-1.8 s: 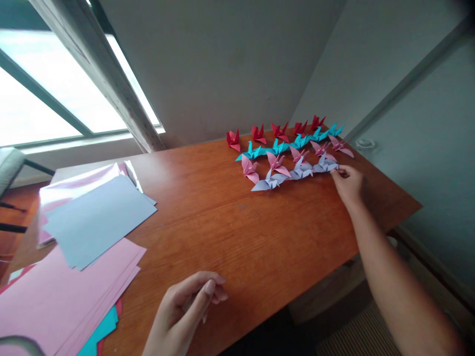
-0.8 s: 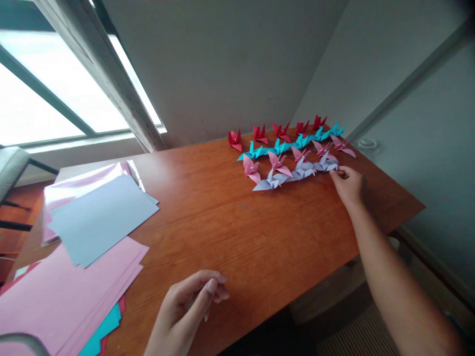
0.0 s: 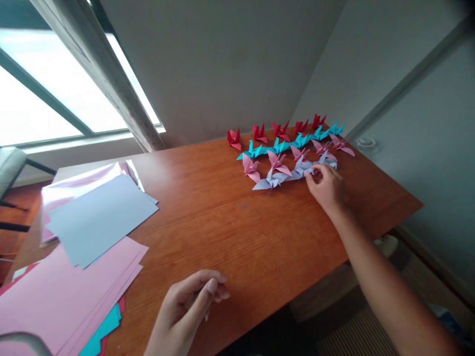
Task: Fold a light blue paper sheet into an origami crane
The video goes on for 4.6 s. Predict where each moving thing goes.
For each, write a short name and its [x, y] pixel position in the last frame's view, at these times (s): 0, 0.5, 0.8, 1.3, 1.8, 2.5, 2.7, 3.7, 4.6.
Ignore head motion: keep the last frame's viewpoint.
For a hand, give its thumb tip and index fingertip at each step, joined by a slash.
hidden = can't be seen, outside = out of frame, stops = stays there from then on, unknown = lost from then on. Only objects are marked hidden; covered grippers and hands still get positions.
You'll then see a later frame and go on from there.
right hand: [309, 174]/[310, 171] [309, 173]/[308, 171] [310, 173]/[308, 171] [313, 171]/[316, 167] [341, 166]/[340, 168] [332, 167]/[332, 168] [332, 167]/[332, 167] [336, 166]/[337, 166] [245, 241]/[247, 251]

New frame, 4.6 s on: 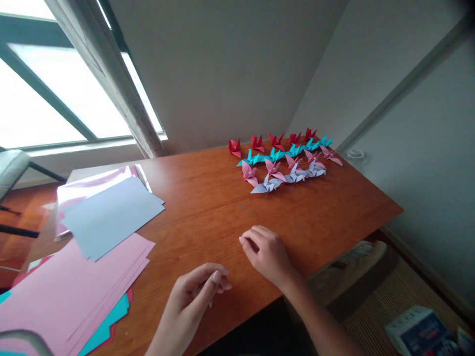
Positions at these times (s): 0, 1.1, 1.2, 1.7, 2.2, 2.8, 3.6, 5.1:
left hand: [223, 274]/[230, 278] [222, 274]/[230, 278] [223, 273]/[230, 278] [227, 280]/[234, 282] [227, 280]/[233, 285] [228, 281]/[234, 283] [229, 280]/[234, 284] [133, 236]/[141, 224]

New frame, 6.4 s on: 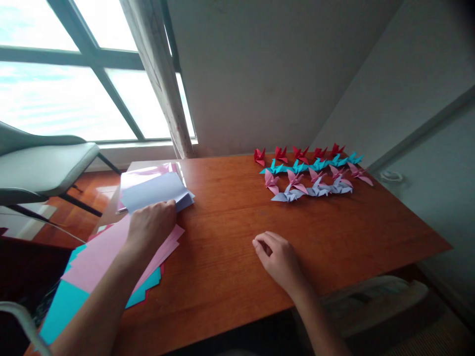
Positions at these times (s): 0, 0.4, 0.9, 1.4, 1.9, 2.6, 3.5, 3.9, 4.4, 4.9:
light blue paper sheet: [154, 193] [154, 193] [155, 194] [202, 195] [229, 225] [234, 236] [238, 244] stops
left hand: [170, 208]/[169, 216] [170, 208]/[167, 216] [171, 209]/[169, 216] [194, 214]/[202, 208] [220, 252]/[228, 250] [223, 252]/[231, 231] [224, 252]/[231, 235] [234, 261]/[243, 243] [238, 266]/[247, 250] [238, 266]/[247, 247]
right hand: [257, 242]/[258, 252] [257, 242]/[258, 253] [258, 242]/[257, 251] [259, 240]/[255, 243] [269, 258]/[248, 237] [257, 246]/[249, 244] [260, 242]/[255, 232] [259, 243]/[253, 235] [255, 239]/[243, 229] [244, 234]/[233, 216]

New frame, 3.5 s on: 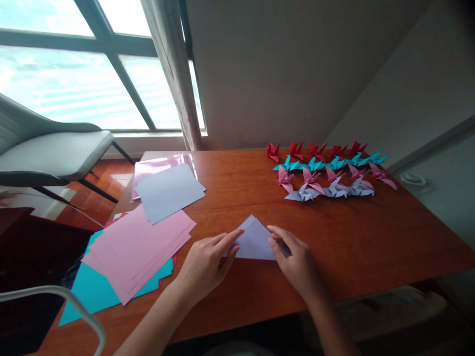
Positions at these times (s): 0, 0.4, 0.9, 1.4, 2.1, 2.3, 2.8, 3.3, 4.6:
light blue paper sheet: [253, 242] [254, 242] [251, 236] [252, 238] [249, 225] [242, 216] [242, 210] [243, 212] [243, 222]
left hand: [236, 248]/[244, 232] [246, 258]/[256, 240] [250, 263]/[259, 247] [250, 262]/[259, 244] [242, 224]/[241, 204] [235, 204]/[236, 197] [236, 200]/[235, 208] [235, 202]/[236, 209] [239, 206]/[238, 214]
right hand: [273, 241]/[268, 229] [271, 241]/[265, 232] [267, 237]/[255, 226] [256, 230]/[245, 211] [247, 213]/[247, 219] [242, 204]/[245, 212] [245, 199]/[244, 202] [245, 199]/[246, 205] [245, 206]/[246, 211]

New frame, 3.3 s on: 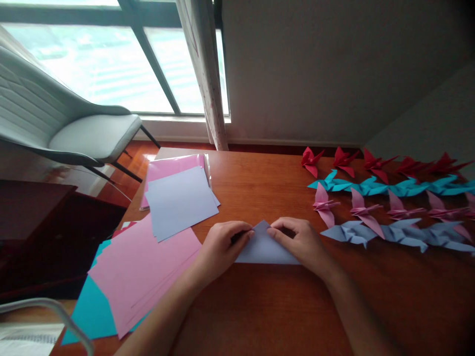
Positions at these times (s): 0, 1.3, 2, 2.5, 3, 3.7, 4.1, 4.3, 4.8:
light blue paper sheet: [263, 248] [263, 266] [264, 273] [265, 273] [264, 273] [265, 273] [266, 273] [271, 266] [276, 253]
left hand: [254, 234]/[255, 240] [260, 247]/[257, 252] [262, 252]/[258, 256] [261, 252]/[259, 256] [262, 252]/[260, 257] [261, 251]/[262, 255] [261, 252]/[260, 256] [263, 256]/[260, 257] [260, 250]/[255, 251]
right hand: [268, 230]/[269, 237] [267, 246]/[267, 248] [270, 251]/[268, 251] [270, 251]/[269, 252] [270, 253]/[270, 253] [271, 253]/[271, 252] [269, 249]/[268, 248] [275, 243]/[274, 245] [286, 235]/[289, 235]

